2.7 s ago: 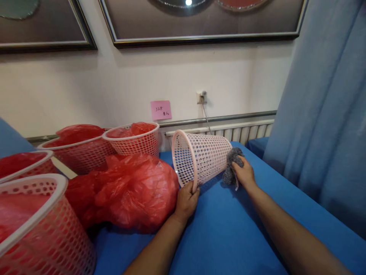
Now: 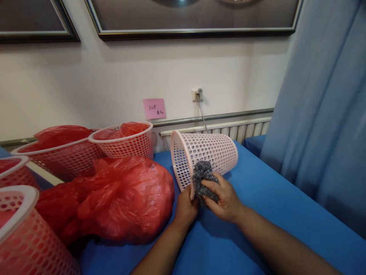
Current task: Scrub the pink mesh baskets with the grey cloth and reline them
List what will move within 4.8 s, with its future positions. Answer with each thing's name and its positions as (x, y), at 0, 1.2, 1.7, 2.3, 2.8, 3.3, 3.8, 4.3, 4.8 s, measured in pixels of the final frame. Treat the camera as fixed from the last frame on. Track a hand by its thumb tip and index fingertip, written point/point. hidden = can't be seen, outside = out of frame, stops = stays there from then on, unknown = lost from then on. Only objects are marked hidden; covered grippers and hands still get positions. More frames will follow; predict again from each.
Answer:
pink mesh basket: hidden (203, 160) (205, 157) (198, 158) (199, 163) (212, 158) (212, 158) (196, 151) (198, 145)
grey cloth: (204, 180) (240, 166) (206, 177) (209, 174) (235, 160) (214, 172) (248, 178) (235, 178) (232, 181)
right hand: (206, 197)/(199, 184) (239, 159)/(240, 154) (214, 191)/(206, 180) (215, 189)/(208, 176) (234, 164)/(234, 154) (221, 186)/(214, 173) (243, 163)/(241, 161) (234, 170)/(230, 166) (231, 174)/(227, 168)

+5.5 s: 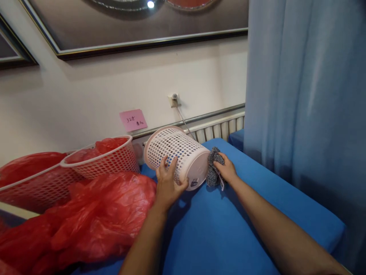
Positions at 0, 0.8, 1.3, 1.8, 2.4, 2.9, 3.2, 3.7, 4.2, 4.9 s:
grey cloth: (214, 167) (207, 163) (215, 161) (210, 161) (212, 172) (205, 180) (197, 184) (211, 169) (207, 160) (212, 161)
right hand: (215, 161)/(217, 153) (208, 166)/(210, 156) (214, 163)/(218, 155) (210, 166)/(211, 157) (213, 171)/(213, 166) (208, 181)/(206, 175) (200, 188)/(196, 181) (211, 166)/(213, 159) (207, 167)/(206, 157) (210, 165)/(212, 154)

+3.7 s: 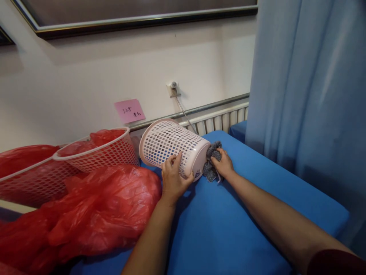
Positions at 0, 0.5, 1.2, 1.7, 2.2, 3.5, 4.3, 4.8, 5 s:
grey cloth: (212, 160) (209, 151) (214, 153) (200, 173) (207, 171) (210, 152) (203, 163) (212, 170) (212, 166)
right hand: (213, 158)/(214, 151) (209, 159)/(208, 148) (212, 157)/(214, 145) (202, 182)/(200, 178) (208, 171)/(208, 166) (210, 161)/(209, 149) (204, 168)/(203, 161) (210, 169)/(209, 164) (212, 162)/(213, 156)

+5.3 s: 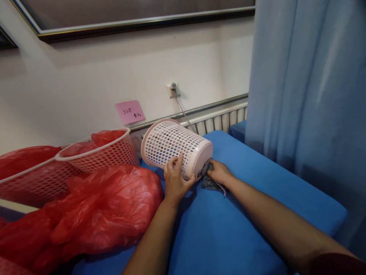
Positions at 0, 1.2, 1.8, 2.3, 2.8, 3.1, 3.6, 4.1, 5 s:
grey cloth: (209, 175) (204, 152) (200, 170) (212, 163) (208, 168) (213, 153) (209, 152) (209, 167) (214, 163)
left hand: (191, 174)/(183, 154) (192, 174)/(183, 155) (191, 175)/(182, 155) (193, 174)/(183, 155) (192, 174)/(183, 155) (193, 174)/(184, 155) (193, 174)/(184, 155) (192, 174)/(184, 155) (159, 137)/(155, 138)
right hand: (208, 171)/(207, 166) (207, 163)/(202, 150) (201, 176)/(199, 167) (212, 159)/(214, 151) (207, 164)/(209, 157) (213, 155)/(214, 147) (209, 159)/(208, 149) (211, 166)/(210, 159) (213, 158)/(214, 151)

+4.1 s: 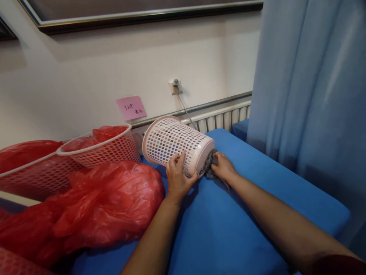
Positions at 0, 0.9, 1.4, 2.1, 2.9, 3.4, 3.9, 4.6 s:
pink mesh basket: (178, 145) (182, 146) (181, 137) (199, 148) (195, 151) stops
grey cloth: (210, 165) (215, 161) (230, 151) (200, 165) (192, 175) (197, 171) (203, 168) (190, 177)
left hand: (194, 172)/(185, 152) (161, 134)/(156, 135) (185, 168)/(193, 167) (191, 187)/(186, 181) (190, 186)/(189, 184) (193, 187)/(191, 184) (190, 185)/(188, 185) (193, 188)/(190, 184)
right hand: (212, 164)/(211, 158) (214, 156)/(215, 149) (236, 141)/(239, 140) (203, 171)/(205, 156) (197, 189)/(191, 180) (206, 184)/(197, 178) (213, 178)/(203, 176) (202, 192)/(191, 187)

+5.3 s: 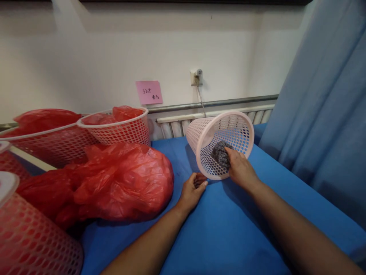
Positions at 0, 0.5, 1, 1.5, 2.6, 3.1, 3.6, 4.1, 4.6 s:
pink mesh basket: (220, 144) (216, 145) (204, 143) stops
grey cloth: (221, 154) (209, 169) (222, 159) (216, 162) (204, 168) (206, 167) (215, 163) (221, 156) (216, 161)
left hand: (209, 183)/(205, 180) (204, 178)/(202, 173) (189, 171)/(188, 173) (196, 173)/(196, 175) (195, 173)/(195, 172) (201, 177)/(199, 175) (198, 175)/(196, 173) (189, 170)/(189, 172) (188, 170)/(188, 173)
right hand: (233, 167)/(223, 149) (210, 179)/(207, 171) (230, 170)/(221, 162) (224, 169)/(216, 163) (216, 180)/(204, 170) (219, 180)/(206, 168) (225, 172)/(215, 164) (231, 165)/(221, 159) (227, 168)/(216, 163)

